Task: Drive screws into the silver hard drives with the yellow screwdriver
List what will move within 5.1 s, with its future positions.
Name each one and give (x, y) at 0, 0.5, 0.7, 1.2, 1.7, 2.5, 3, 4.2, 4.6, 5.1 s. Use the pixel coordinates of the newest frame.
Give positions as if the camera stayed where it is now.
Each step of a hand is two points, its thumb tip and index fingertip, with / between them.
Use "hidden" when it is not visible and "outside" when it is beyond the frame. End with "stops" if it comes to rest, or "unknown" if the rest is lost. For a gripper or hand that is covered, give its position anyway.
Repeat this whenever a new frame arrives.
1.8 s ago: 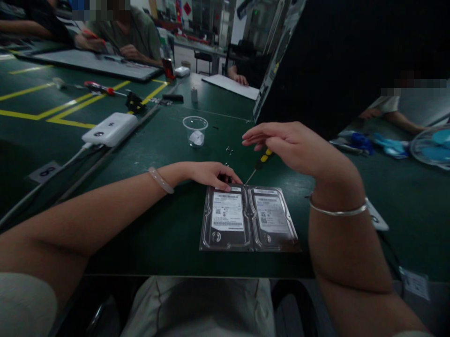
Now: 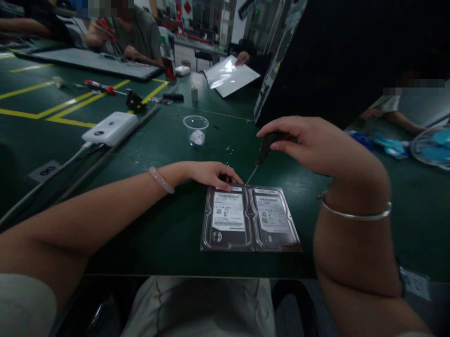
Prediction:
right hand: (271, 146)/(255, 137) (259, 147)/(247, 144) (264, 144)/(252, 140) (260, 130)/(254, 136) (265, 129)/(270, 146) (256, 151)/(251, 153) (258, 139)/(260, 149) (262, 135)/(248, 135) (246, 143)/(246, 143) (249, 135)/(247, 137)

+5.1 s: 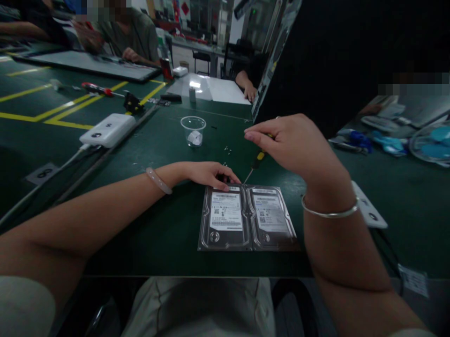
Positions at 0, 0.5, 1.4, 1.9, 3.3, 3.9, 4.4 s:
right hand: (245, 135)/(244, 138) (259, 143)/(244, 122) (250, 147)/(240, 133) (239, 146)/(263, 154) (246, 152)/(241, 158) (251, 148)/(249, 154) (241, 156)/(234, 162)

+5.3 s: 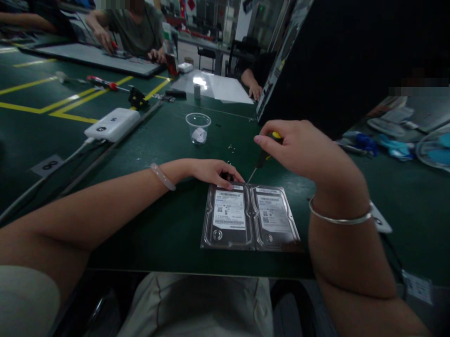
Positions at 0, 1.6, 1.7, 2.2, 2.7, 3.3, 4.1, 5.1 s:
right hand: (254, 138)/(258, 147) (250, 143)/(257, 156) (248, 142)/(263, 157) (244, 137)/(263, 150) (273, 150)/(252, 147) (257, 150)/(237, 132) (260, 143)/(256, 134) (254, 146)/(248, 155)

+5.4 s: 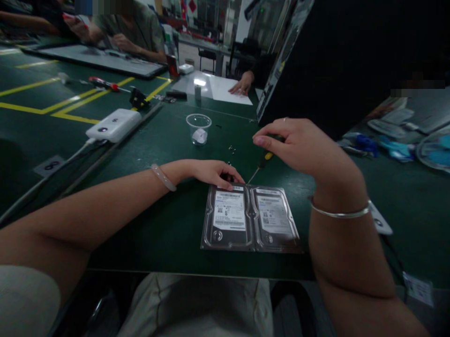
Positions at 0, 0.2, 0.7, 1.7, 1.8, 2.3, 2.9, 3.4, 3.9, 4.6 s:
right hand: (251, 139)/(251, 144) (256, 139)/(248, 136) (259, 157)/(255, 150) (250, 141)/(259, 156) (251, 137)/(252, 150) (251, 142)/(250, 150) (259, 160)/(251, 150) (259, 141)/(257, 140) (253, 146)/(255, 158) (257, 136)/(261, 152)

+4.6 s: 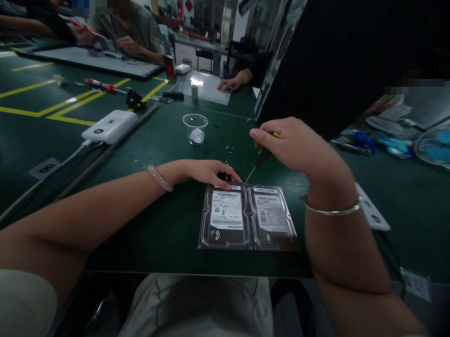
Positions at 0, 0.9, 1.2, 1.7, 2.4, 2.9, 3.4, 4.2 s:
right hand: (253, 135)/(258, 151) (269, 156)/(255, 152) (250, 134)/(250, 139) (256, 154)/(248, 146) (251, 143)/(257, 150) (253, 153)/(251, 154) (244, 140)/(276, 153) (255, 136)/(274, 147)

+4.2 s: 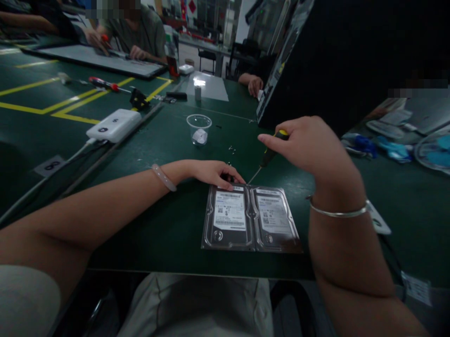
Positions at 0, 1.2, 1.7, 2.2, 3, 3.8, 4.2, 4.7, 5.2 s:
right hand: (259, 138)/(278, 149) (247, 139)/(268, 151) (258, 155)/(252, 145) (259, 151)/(262, 148) (272, 148)/(254, 139) (254, 137)/(281, 150) (259, 155)/(280, 152) (254, 155)/(253, 161) (257, 150)/(251, 143)

